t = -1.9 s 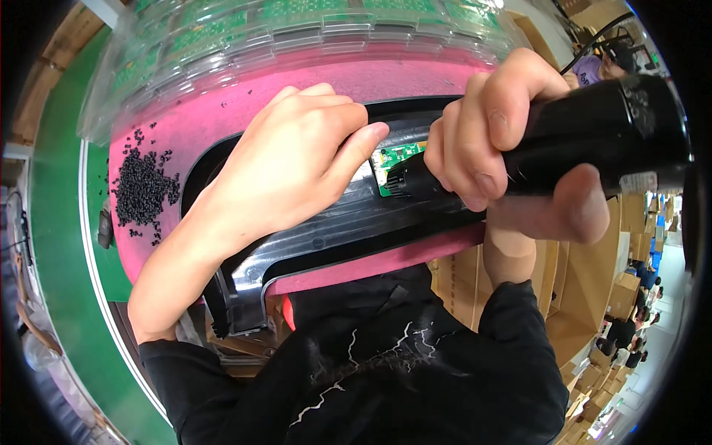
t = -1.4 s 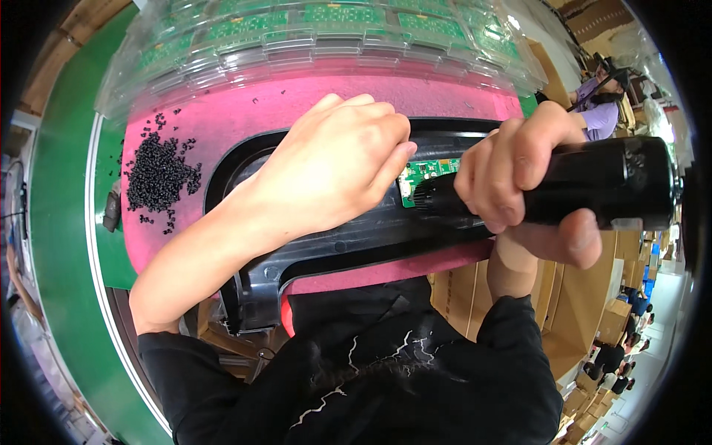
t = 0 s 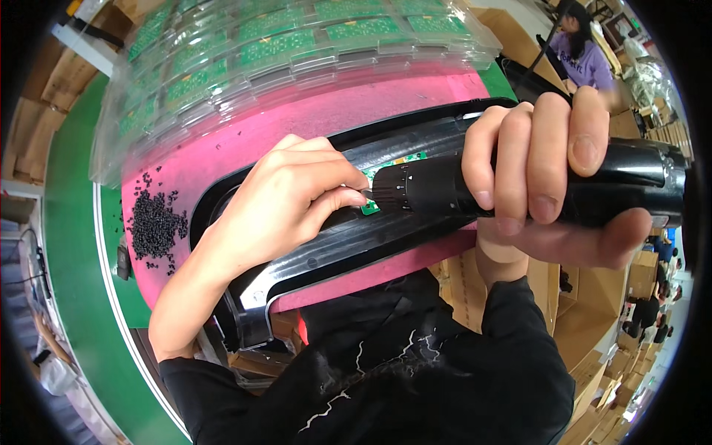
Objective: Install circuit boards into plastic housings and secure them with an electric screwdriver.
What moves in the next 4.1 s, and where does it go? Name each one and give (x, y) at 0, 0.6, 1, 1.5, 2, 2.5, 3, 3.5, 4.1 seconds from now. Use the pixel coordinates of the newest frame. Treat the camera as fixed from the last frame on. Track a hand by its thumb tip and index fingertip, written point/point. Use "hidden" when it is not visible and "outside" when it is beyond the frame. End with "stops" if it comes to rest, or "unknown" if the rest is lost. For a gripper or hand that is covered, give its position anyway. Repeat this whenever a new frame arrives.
black electric screwdriver: (523, 184) (554, 136) (546, 132) (511, 85) (444, 71) stops
black plastic housing with circuit board: (356, 222) (356, 222) (356, 222) (356, 222) (328, 224) (347, 211) (64, 335) hidden hidden
left hand: (358, 204)/(352, 190) (337, 185)/(333, 165) (331, 183)/(331, 167) (300, 140)/(301, 120) (252, 208)/(230, 200) (197, 321)/(174, 346) (116, 394)/(105, 370) (87, 347)/(77, 352) (62, 257)/(52, 237)
right hand: (639, 263)/(594, 154) (615, 191)/(538, 114) (587, 163)/(516, 110) (547, 66)/(478, 65) (456, 284)/(438, 235) (317, 395)/(295, 392) (279, 427)/(262, 426) (621, 127)/(629, 110) (521, 200)/(525, 196)

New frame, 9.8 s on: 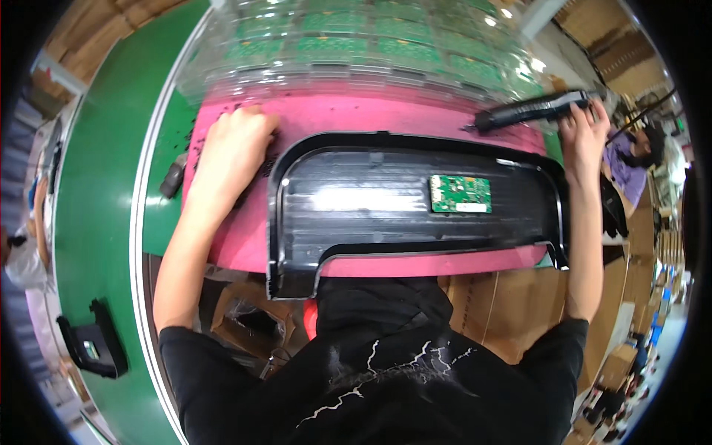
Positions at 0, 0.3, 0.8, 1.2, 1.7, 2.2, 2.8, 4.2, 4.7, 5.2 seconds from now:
black electric screwdriver: (532, 110) (537, 93) (603, 198) (614, 226) (606, 227) (607, 217) (601, 229) (585, 165) (574, 156) (571, 201)
handful of small black screws: hidden hidden (469, 170) (483, 189) (473, 180) (474, 178) (470, 187) hidden hidden (458, 189)
left hand: (263, 139)/(268, 129) (262, 136)/(267, 125) (448, 166)/(456, 155) (473, 196)/(477, 179) (467, 189)/(476, 167) (465, 191)/(471, 169) (456, 190)/(466, 177) (404, 190)/(438, 188) (397, 187)/(438, 185) (447, 192)/(461, 174)
right hand: (571, 102)/(583, 95) (545, 72)/(527, 61) (680, 235)/(656, 176) (663, 319)/(667, 256) (661, 329)/(669, 272) (649, 345)/(660, 269) (651, 349)/(664, 280) (603, 157)/(566, 133) (601, 148)/(562, 124) (653, 278)/(645, 203)

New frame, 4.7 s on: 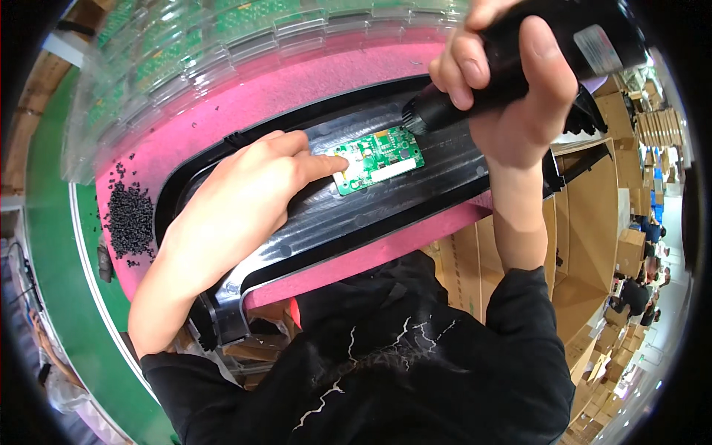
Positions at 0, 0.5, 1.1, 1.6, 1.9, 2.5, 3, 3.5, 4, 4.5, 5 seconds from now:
black electric screwdriver: (512, 61) (523, 157) (507, 77) (426, 30) (528, 104) (560, 154) (537, 135) (390, 108) (507, 103) (574, 173) (555, 102)
left hand: (287, 180)/(338, 156) (335, 173)/(345, 141) (313, 144)/(329, 115) (309, 150)/(321, 117) (325, 165)/(342, 127) (334, 164)/(340, 136) (310, 104)/(300, 108) (299, 142)/(296, 125) (325, 187)/(328, 167) (337, 193)/(346, 165) (322, 208)/(348, 141)
right hand: (559, 39)/(477, 17) (678, 269)/(670, 143) (588, 90)/(433, 30) (329, 35)/(315, 37) (653, 129)/(490, 23) unknown

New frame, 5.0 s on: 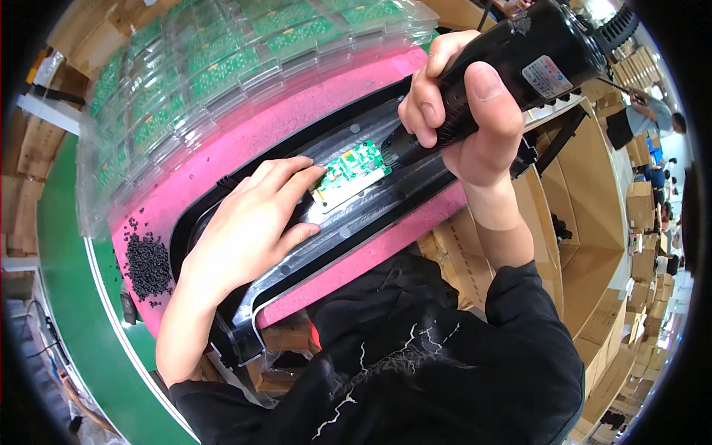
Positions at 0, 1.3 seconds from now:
black electric screwdriver: (489, 78) (405, 53)
black plastic housing: (328, 211) (339, 183)
left hand: (309, 228)/(317, 166) (198, 225)/(185, 221)
right hand: (467, 60)/(420, 56) (545, 64)/(551, 56)

